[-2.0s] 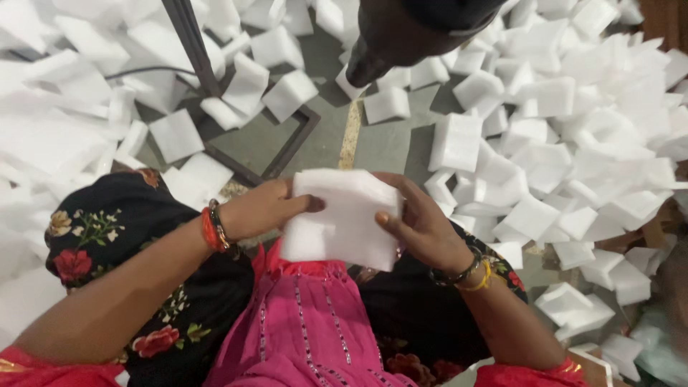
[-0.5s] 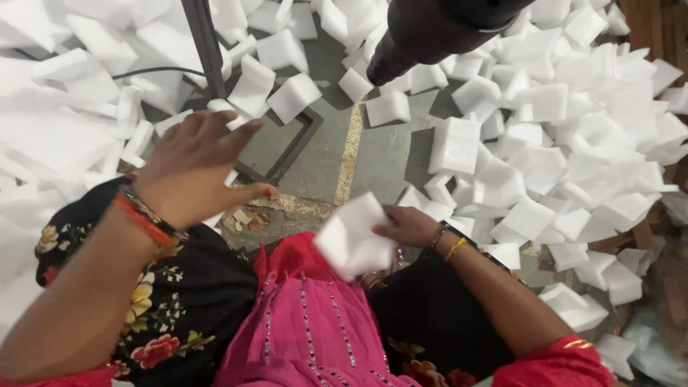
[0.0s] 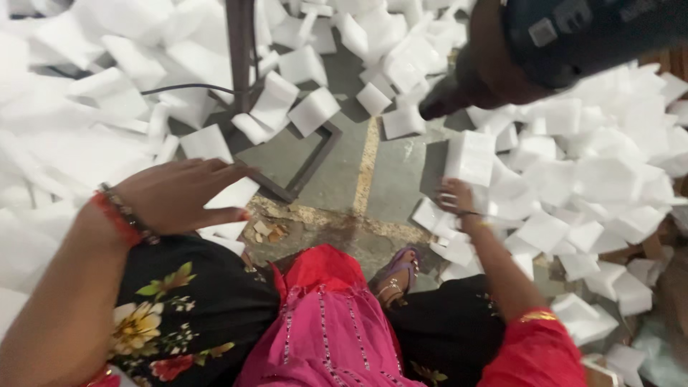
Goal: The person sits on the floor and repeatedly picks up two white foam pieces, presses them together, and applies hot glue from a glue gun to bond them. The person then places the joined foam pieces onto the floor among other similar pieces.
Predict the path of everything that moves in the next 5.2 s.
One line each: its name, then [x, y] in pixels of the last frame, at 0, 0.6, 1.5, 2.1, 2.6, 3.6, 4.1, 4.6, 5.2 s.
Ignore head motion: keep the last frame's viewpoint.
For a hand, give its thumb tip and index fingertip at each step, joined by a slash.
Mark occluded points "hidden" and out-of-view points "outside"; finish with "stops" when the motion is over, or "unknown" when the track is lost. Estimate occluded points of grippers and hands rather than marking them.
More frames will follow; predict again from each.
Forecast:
L-shaped white foam piece: [314, 111] [311, 116] [292, 146] [402, 238] [383, 244] [411, 255] [415, 180] [446, 194] [439, 254]
flat white foam square: hidden hidden [282, 200] [338, 216] [344, 218] [353, 225] [365, 155] [379, 174] [366, 229]
left hand: [250, 211]/[258, 163] [242, 190]/[252, 138] [294, 201]/[284, 168] [353, 237]/[340, 191] [341, 185]/[386, 207] [354, 214]/[367, 174] [355, 131]/[385, 124] [372, 152]/[379, 114] [366, 230]/[382, 183]
right hand: [454, 174]/[444, 175] [303, 132]/[313, 111] [301, 207]/[293, 185] [406, 273]/[440, 261] [372, 260]/[372, 244] [365, 284]/[447, 216] [413, 191]/[439, 133] [426, 219]/[456, 148] [384, 280]/[458, 203]

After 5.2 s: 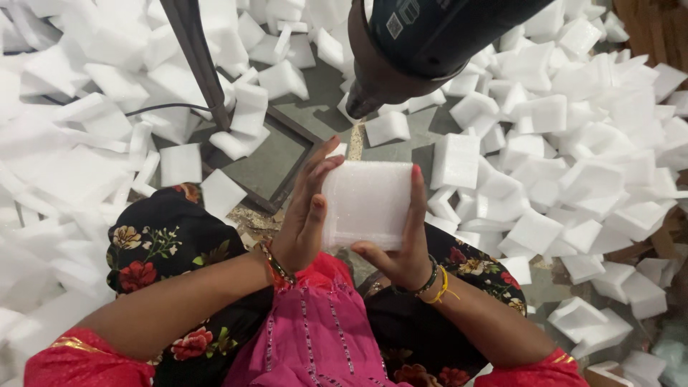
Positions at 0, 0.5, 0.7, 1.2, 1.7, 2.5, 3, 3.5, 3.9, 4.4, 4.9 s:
L-shaped white foam piece: [372, 203] [363, 190] [369, 193] [369, 191] [368, 158] [379, 189] [377, 200] [379, 201] [377, 200] [381, 199] [386, 197]
flat white foam square: [328, 201] [318, 185] [327, 189] [324, 188] [326, 154] [336, 186] [337, 198] [343, 199] [342, 198] [344, 196] [346, 188]
left hand: [321, 199]/[338, 156] [349, 220]/[315, 133] [347, 219]/[319, 138] [344, 215]/[318, 143] [292, 144]/[331, 124] [361, 262]/[329, 163] [369, 276]/[330, 185] [368, 260]/[334, 181] [368, 258]/[332, 178] [368, 256]/[335, 178] [348, 235]/[342, 170]
right hand: [354, 250]/[419, 169] [363, 249]/[411, 155] [368, 238]/[417, 164] [367, 234]/[417, 168] [365, 180]/[407, 124] [375, 221]/[426, 159] [369, 234]/[422, 176] [371, 230]/[422, 175] [369, 228]/[420, 173] [371, 227]/[422, 172] [391, 239]/[435, 174]

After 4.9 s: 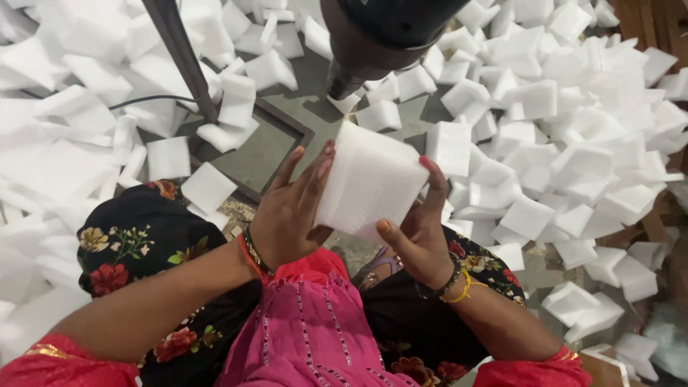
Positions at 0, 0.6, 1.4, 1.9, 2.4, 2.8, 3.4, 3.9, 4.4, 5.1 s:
L-shaped white foam piece: [375, 183] [350, 212] [343, 159] [360, 184] [493, 136] hidden hidden hidden hidden hidden
flat white foam square: [334, 174] [303, 210] [301, 164] [324, 184] [470, 138] hidden hidden hidden hidden hidden
flat white foam square: [208, 187] [208, 187] [208, 187] [208, 187] [208, 187] [208, 187] [180, 186] hidden hidden [320, 177]
L-shaped white foam piece: [237, 100] [237, 100] [237, 100] [237, 100] [237, 100] [237, 100] [240, 86] [242, 76] [252, 177] [374, 221]
left hand: [338, 222]/[329, 155] [326, 192]/[319, 181] [318, 178]/[323, 125] [328, 207]/[334, 142] [268, 267]/[296, 218] [252, 160]/[258, 116] [225, 95]/[222, 57] [193, 58]/[190, 36] [284, 125]/[283, 101] [327, 180]/[324, 161]
right hand: [380, 226]/[424, 160] [373, 211]/[378, 170] [388, 177]/[382, 153] [376, 188]/[376, 169] [480, 187]/[482, 162] [339, 182]/[342, 164] [209, 201]/[200, 198] [256, 86]/[261, 59] [301, 169]/[297, 148] [412, 228]/[404, 225]

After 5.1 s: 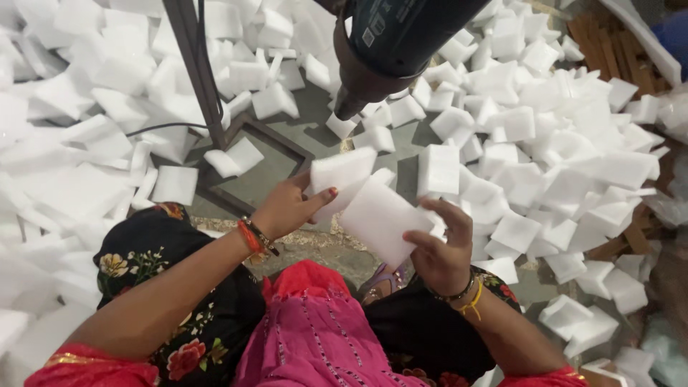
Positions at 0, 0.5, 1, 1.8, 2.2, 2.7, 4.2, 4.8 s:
flat white foam square: [341, 178] [346, 199] [353, 149] [348, 167] [341, 169] [337, 130] [353, 143] [341, 119]
L-shaped white foam piece: [383, 220] [363, 220] [370, 185] [373, 190] [368, 188] [367, 152] [375, 168] [372, 131]
left hand: [334, 195]/[329, 179] [340, 184]/[340, 184] [316, 168]/[334, 165] [326, 186]/[329, 154] [313, 189]/[326, 155] [296, 103]/[333, 88] [355, 211]/[325, 145] [303, 110]/[343, 109]
right hand: [413, 237]/[407, 232] [385, 263]/[373, 254] [380, 235]/[372, 213] [356, 243]/[411, 178] [352, 237]/[403, 175] [373, 151]/[391, 118] [360, 220]/[398, 158] [368, 144]/[388, 107]

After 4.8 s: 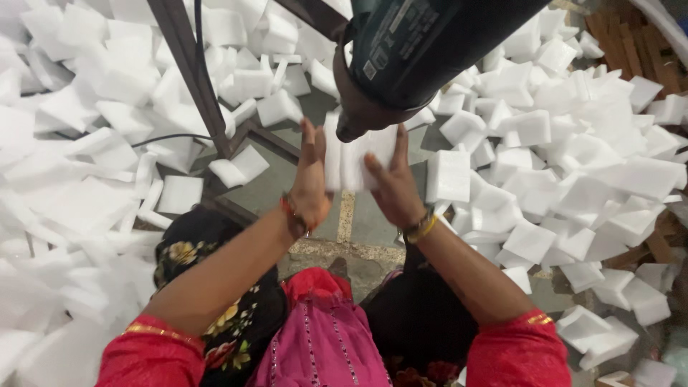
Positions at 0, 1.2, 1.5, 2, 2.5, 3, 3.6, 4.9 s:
flat white foam square: [332, 154] [336, 210] [342, 214] [342, 234] [346, 246] [490, 171] hidden hidden
L-shaped white foam piece: [368, 159] [374, 215] [387, 219] [384, 235] [390, 243] [514, 168] hidden hidden
L-shaped white foam piece: [238, 168] [238, 168] [238, 168] [238, 168] [238, 168] [238, 168] [238, 168] [204, 175]
left hand: [301, 125]/[342, 121] [349, 247]/[334, 198] [368, 257]/[352, 174] [365, 270]/[371, 205] [369, 295]/[374, 222] [303, 330]/[324, 280] [302, 328]/[309, 313] [295, 312]/[300, 302]
right hand: [367, 158]/[389, 118] [362, 257]/[403, 229] [390, 245]/[422, 206] [408, 252]/[413, 204] [404, 256]/[409, 209] [499, 196]/[515, 175] [285, 212]/[268, 199] [227, 223]/[217, 210]

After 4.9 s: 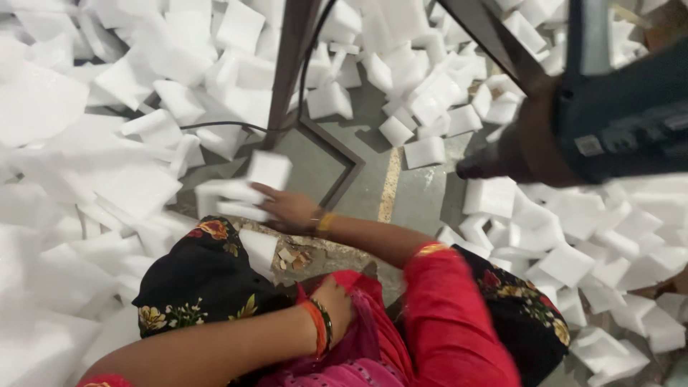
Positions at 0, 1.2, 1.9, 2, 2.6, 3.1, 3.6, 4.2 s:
L-shaped white foam piece: [261, 177] [459, 307] [479, 280] [480, 281] [472, 271] [451, 218] [463, 211] [486, 273]
flat white foam square: [224, 202] [475, 291] [463, 284] [464, 284] [458, 277] [434, 210] [450, 193] [480, 282]
left hand: [341, 328]/[344, 317] [414, 241]/[441, 258] [417, 275]/[404, 211] [417, 278]/[404, 214] [415, 265]/[420, 209] [392, 191]/[421, 163] [405, 175]/[432, 134] [444, 303]/[431, 223]
right hand: [272, 224]/[262, 209] [442, 321]/[457, 312] [447, 312]/[506, 248] [448, 312]/[509, 250] [433, 292]/[495, 240] [447, 238]/[465, 184] [468, 219]/[477, 166] [447, 300]/[496, 233]

